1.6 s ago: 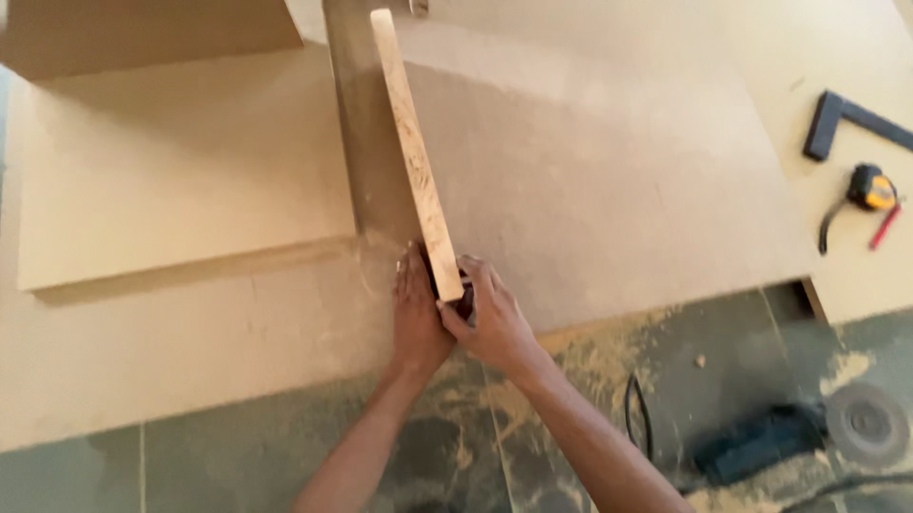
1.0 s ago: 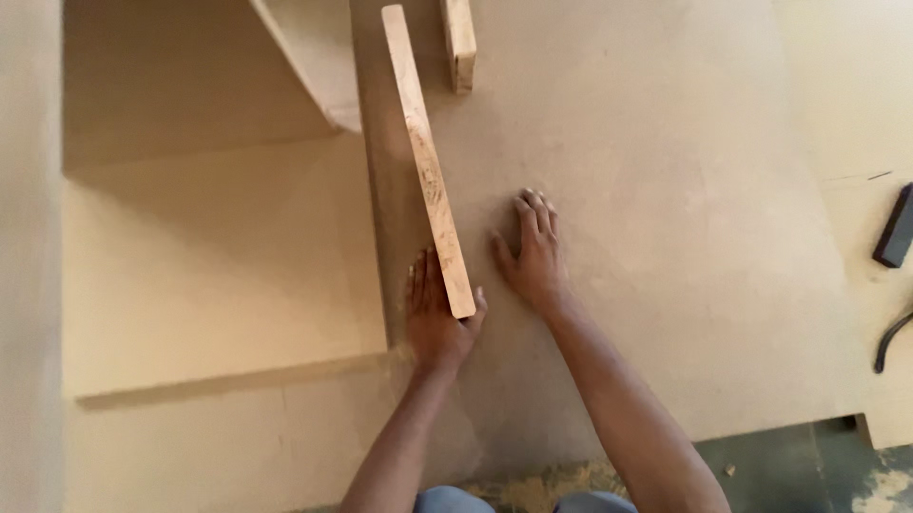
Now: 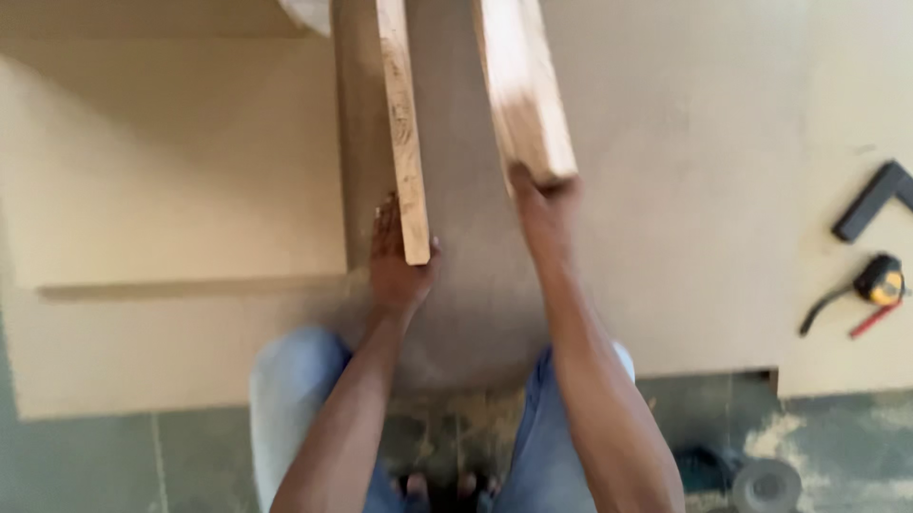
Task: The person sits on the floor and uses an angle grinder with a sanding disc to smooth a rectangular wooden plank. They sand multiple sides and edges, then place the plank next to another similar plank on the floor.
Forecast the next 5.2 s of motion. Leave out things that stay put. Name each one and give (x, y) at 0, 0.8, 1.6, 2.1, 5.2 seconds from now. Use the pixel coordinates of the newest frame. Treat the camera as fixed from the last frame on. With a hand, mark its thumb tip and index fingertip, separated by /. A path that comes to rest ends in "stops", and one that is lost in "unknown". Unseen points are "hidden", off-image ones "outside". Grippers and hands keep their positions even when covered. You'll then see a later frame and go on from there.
thin wooden plank: (402, 125) (418, 161) (429, 283) (437, 259) (387, 194)
thicker wooden plank: (522, 83) (591, 217) (568, 257) (566, 253) (501, 189)
left hand: (430, 242)/(409, 203) (442, 306)/(417, 276) (455, 383)/(409, 341) (464, 354)/(416, 313) (395, 312)/(351, 283)
right hand: (517, 165)/(539, 169) (581, 338)/(594, 316) (547, 385)/(585, 346) (549, 382)/(587, 335) unknown

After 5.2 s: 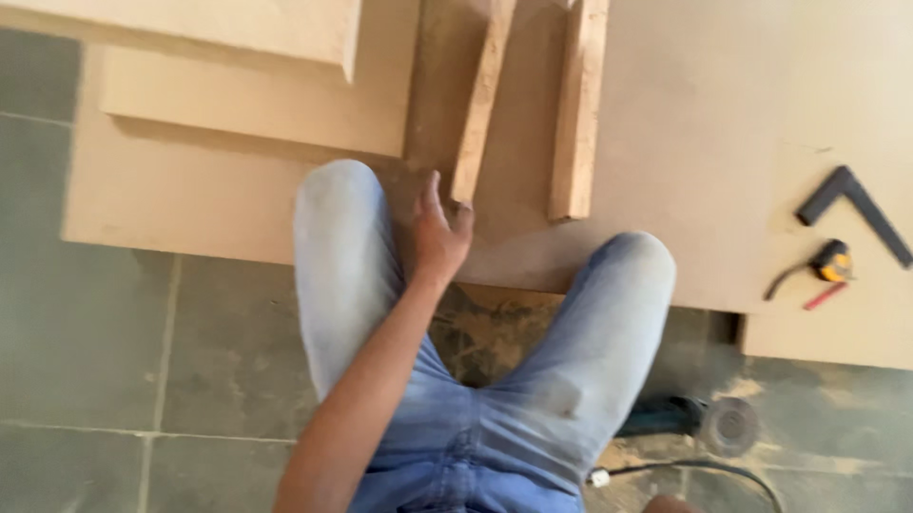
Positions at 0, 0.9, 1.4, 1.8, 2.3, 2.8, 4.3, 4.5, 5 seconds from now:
thin wooden plank: (484, 91) (500, 81) (501, 86) (501, 86) (497, 85) stops
thicker wooden plank: (581, 100) (609, 96) (598, 95) (598, 93) (591, 103) (588, 104) (588, 102) (587, 100) (586, 94)
left hand: (464, 201)/(432, 169) (494, 204)/(468, 217) (495, 214)/(469, 220) (496, 218)/(470, 220) (495, 216)/(466, 223) (494, 219)/(470, 222) (489, 210)/(472, 224) (492, 209)/(475, 226) (492, 213)/(467, 231)

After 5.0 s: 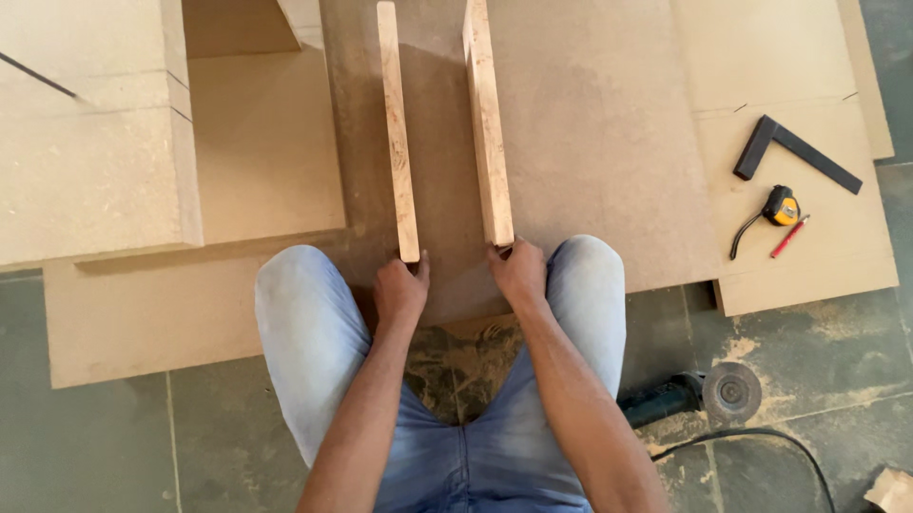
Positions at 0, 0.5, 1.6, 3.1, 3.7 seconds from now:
thin wooden plank: (397, 133) (394, 146) outside stops
thicker wooden plank: (488, 120) (482, 138) (447, 145) (447, 145) hidden
left hand: (426, 253)/(410, 276) (424, 260)/(410, 278) outside unknown
right hand: (488, 247)/(502, 251) (493, 263)/(505, 257) (854, 228)/(864, 207) unknown

